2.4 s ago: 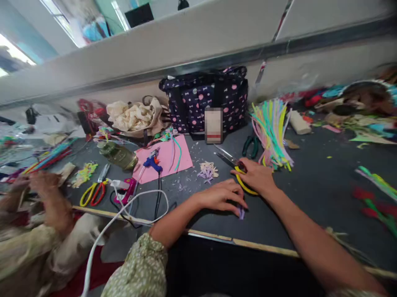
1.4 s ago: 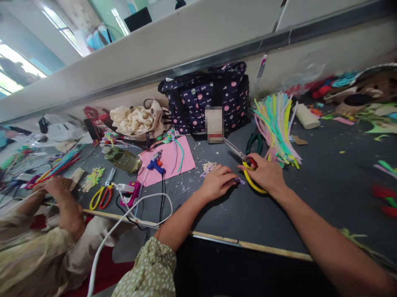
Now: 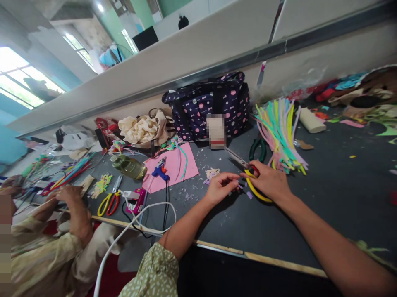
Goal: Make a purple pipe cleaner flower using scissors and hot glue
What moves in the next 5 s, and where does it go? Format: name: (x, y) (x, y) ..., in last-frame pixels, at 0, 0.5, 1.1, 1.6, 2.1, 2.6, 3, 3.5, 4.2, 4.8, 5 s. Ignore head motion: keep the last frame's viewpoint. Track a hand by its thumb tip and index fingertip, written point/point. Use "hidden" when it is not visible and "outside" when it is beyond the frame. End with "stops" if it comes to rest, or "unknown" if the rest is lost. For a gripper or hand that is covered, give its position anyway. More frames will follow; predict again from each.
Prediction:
large scissors with yellow and red handles: (247, 169) (248, 169) (242, 177) (241, 180) (241, 180) (241, 180) (241, 180) (242, 180) (242, 176) (241, 180) (240, 179)
short purple pipe cleaner piece: (239, 179) (238, 181) (212, 165) stops
left hand: (240, 183)/(239, 179) (240, 185)/(238, 182) (212, 166)/(210, 162) stops
right hand: (243, 172)/(249, 167) (242, 172)/(248, 167) (239, 183)/(240, 171) stops

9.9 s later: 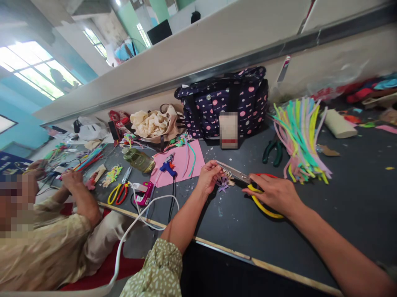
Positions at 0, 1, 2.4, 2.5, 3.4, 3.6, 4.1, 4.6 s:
large scissors with yellow and red handles: (251, 184) (251, 181) (257, 175) (257, 174) (257, 175) (256, 176) (252, 178) (252, 181)
short purple pipe cleaner piece: (223, 168) (220, 165) (227, 168) (229, 167) (224, 161) (221, 158) (219, 161) (220, 161)
left hand: (222, 167)/(217, 166) (220, 165)/(217, 163) (226, 168)/(229, 166) (227, 168)/(232, 165) (224, 160)/(223, 160) (222, 159)/(219, 156) stops
right hand: (247, 190)/(250, 178) (246, 189)/(253, 179) (252, 180)/(260, 173) (252, 179)/(261, 173) (252, 181)/(259, 173) (250, 183)/(258, 173) (249, 186)/(254, 175) (248, 186)/(254, 176)

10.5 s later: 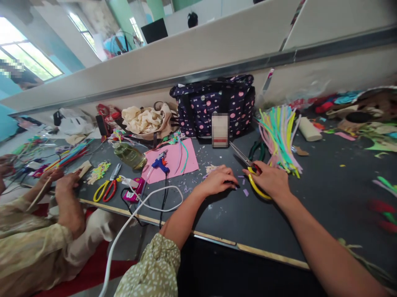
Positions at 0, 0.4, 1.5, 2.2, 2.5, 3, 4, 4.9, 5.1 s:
large scissors with yellow and red handles: (251, 167) (250, 167) (239, 176) (238, 176) (238, 176) (239, 176) (239, 174) (243, 172) (243, 171)
short purple pipe cleaner piece: (236, 187) (237, 189) (212, 159) stops
left hand: (236, 187)/(239, 187) (236, 188)/(237, 190) (213, 157)/(211, 157) (213, 158)/(210, 158) (213, 158)/(210, 159) (213, 158)/(211, 158) (213, 158)/(211, 158) (213, 165)/(212, 155) (215, 164)/(212, 154)
right hand: (245, 168)/(254, 168) (244, 169)/(254, 169) (238, 179)/(242, 171) (235, 179)/(241, 170) (236, 179)/(242, 171) (236, 180)/(242, 172) (234, 181)/(240, 171) (237, 177)/(246, 169) (237, 177)/(246, 170)

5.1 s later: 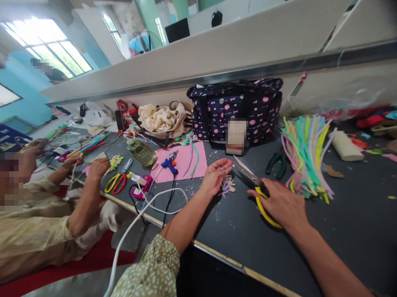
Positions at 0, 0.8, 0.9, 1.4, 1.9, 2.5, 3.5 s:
left hand: (228, 173)/(226, 162) (220, 162)/(222, 159) (220, 162)/(221, 158) (224, 169)/(220, 160) (225, 163)/(225, 163) (224, 169)/(222, 158) (223, 165)/(223, 162)

